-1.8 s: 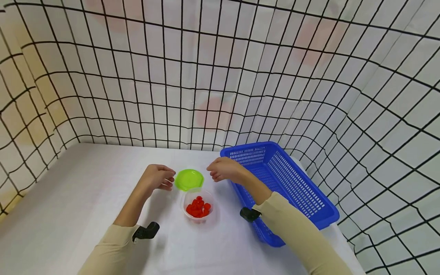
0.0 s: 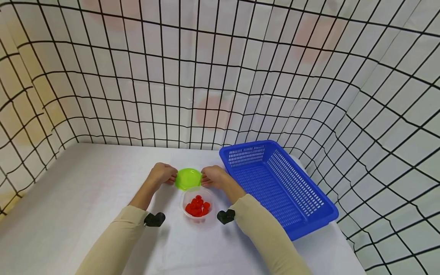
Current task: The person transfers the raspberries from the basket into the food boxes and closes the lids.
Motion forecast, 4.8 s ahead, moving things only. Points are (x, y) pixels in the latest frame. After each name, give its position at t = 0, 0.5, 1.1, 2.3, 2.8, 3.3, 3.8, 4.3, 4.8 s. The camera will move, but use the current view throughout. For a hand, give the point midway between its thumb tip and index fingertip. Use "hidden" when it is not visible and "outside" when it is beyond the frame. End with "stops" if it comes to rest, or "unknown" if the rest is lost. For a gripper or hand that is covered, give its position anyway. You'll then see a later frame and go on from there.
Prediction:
round green plastic lid: (188, 179) (189, 178) (186, 167) (196, 188) (197, 197) (198, 199) stops
left hand: (180, 172) (178, 170) (175, 161) (186, 183) (187, 192) (189, 194) stops
right hand: (205, 174) (207, 170) (204, 161) (214, 183) (214, 192) (216, 194) stops

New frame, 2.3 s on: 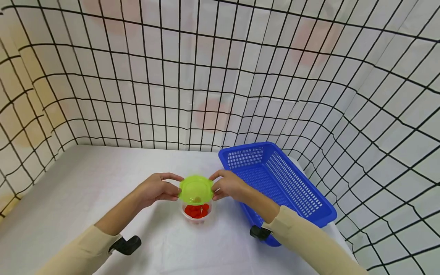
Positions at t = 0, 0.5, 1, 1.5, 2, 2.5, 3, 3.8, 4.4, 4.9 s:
round green plastic lid: (196, 189) (196, 198) (197, 201) stops
left hand: (185, 185) (186, 194) (189, 195) (188, 196) (189, 195) (189, 196) (189, 197) (189, 196) (189, 198) (190, 200)
right hand: (214, 184) (214, 193) (216, 196) (215, 196) (214, 196) (213, 196) (213, 196) (214, 197) (214, 197) (210, 199)

